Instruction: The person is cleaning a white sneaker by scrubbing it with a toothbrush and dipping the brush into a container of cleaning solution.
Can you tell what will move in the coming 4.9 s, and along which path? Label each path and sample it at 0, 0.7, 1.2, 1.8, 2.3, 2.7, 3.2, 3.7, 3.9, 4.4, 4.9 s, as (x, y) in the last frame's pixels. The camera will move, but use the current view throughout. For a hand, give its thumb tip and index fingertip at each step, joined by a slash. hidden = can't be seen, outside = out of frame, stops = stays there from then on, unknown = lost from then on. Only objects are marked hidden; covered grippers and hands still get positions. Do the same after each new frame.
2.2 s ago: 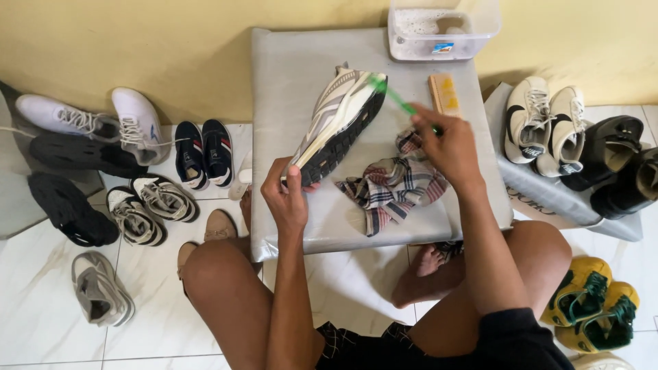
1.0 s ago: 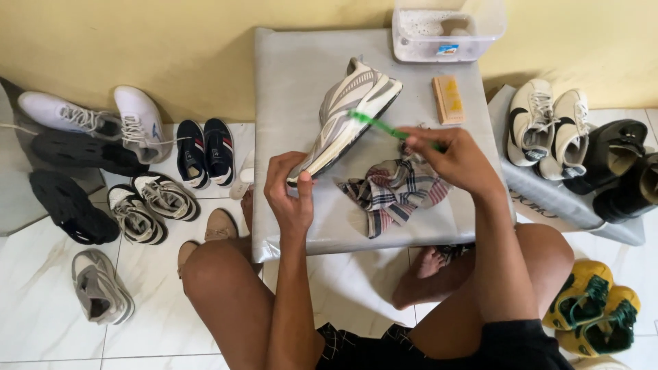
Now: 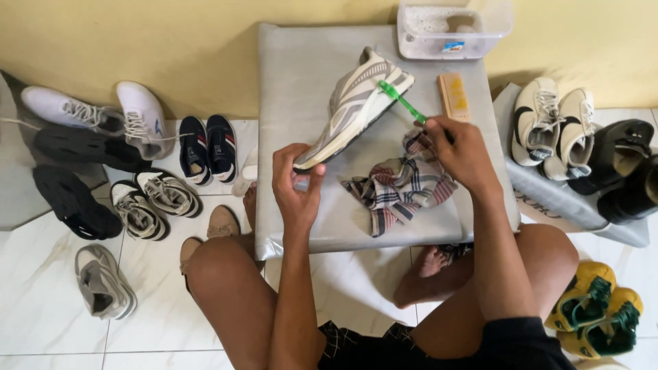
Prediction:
green toothbrush: (410, 108) (424, 97) (425, 98) (429, 95) (428, 98) (410, 119) (403, 129) (399, 134) (407, 123) (404, 137) (401, 138)
left hand: (324, 160)/(311, 150) (330, 162)/(315, 153) (315, 159)/(314, 153) stops
right hand: (429, 127)/(422, 135) (438, 118)/(427, 100) (442, 118)/(430, 99) (444, 111)/(437, 99) (444, 115)/(436, 102) (424, 133)/(415, 123) (414, 140)/(406, 132) (410, 149)/(402, 144) (423, 137)/(414, 131) (421, 150)/(412, 142) (417, 151)/(410, 141)

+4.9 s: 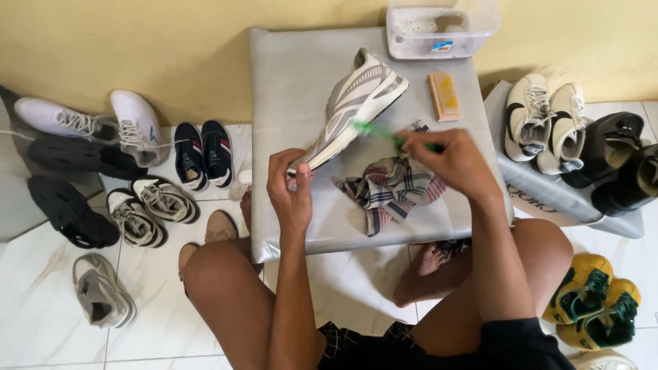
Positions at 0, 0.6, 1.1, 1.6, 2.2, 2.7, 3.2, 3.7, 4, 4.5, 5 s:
green toothbrush: (394, 138) (402, 118) (380, 126) (380, 130) (375, 144) (372, 146) (377, 141) (386, 123) (391, 123) (395, 116) (400, 123)
left hand: (305, 160)/(306, 155) (299, 159)/(304, 156) (294, 158)/(303, 153) (316, 167)/(314, 152) (333, 165)/(314, 148) (330, 167)/(326, 143) (332, 168)/(327, 148) (333, 168)/(333, 154) (331, 167)/(336, 148) (336, 168)/(329, 148) (332, 169)/(332, 158)
right hand: (410, 149)/(403, 141) (417, 130)/(408, 118) (395, 139)/(381, 127) (403, 146)/(387, 142) (395, 151)/(379, 139) (394, 151)/(374, 141) (400, 149)/(382, 139) (407, 134)/(392, 122) (413, 134)/(397, 121) (411, 134)/(404, 119) (408, 127)/(405, 120)

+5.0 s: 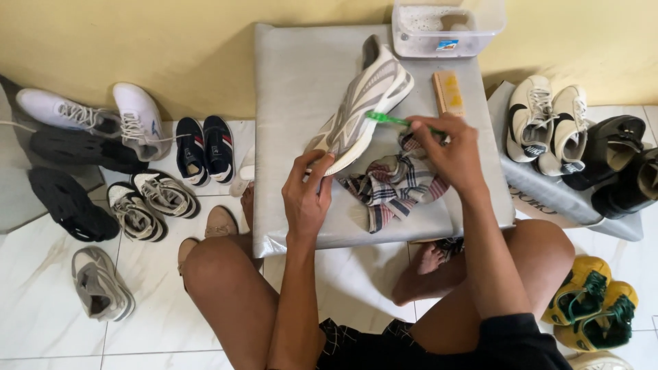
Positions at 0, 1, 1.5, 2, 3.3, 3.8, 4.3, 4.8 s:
white and grey sneaker: (363, 108) (366, 117) (349, 108) (346, 106) (365, 114) (366, 108) (362, 113) (366, 114)
green toothbrush: (404, 122) (399, 145) (387, 130) (377, 127) (439, 100) (439, 98) (428, 108) (412, 121)
left hand: (335, 167)/(336, 156) (330, 165)/(339, 162) (326, 160)/(315, 146) (326, 159)/(318, 151) (323, 165)/(315, 147) (336, 161)/(323, 149) stops
right hand: (412, 127)/(409, 120) (406, 138)/(405, 141) (396, 132)/(398, 146) (392, 134)/(384, 134) (447, 112)/(445, 101) (451, 119)/(446, 101) (438, 125)/(436, 115) (423, 139)/(417, 134)

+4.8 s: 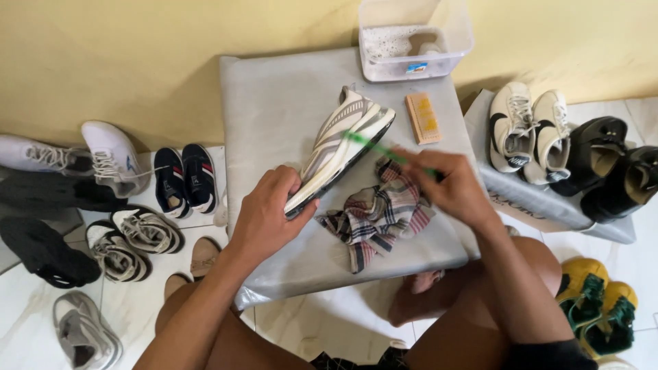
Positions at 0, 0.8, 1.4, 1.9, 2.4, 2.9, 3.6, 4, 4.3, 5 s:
green toothbrush: (389, 153) (382, 168) (399, 165) (387, 167) (407, 138) (452, 33) (483, 20) (434, 54) (450, 37) (427, 126)
right hand: (402, 172)/(396, 167) (402, 184)/(389, 170) (413, 180)/(405, 165) (406, 184)/(398, 167) (421, 159)/(414, 143) (469, 33)/(470, 29) (466, 6)/(472, 16) (454, 78)/(446, 61) (464, 70)/(459, 45) (448, 143)/(442, 126)

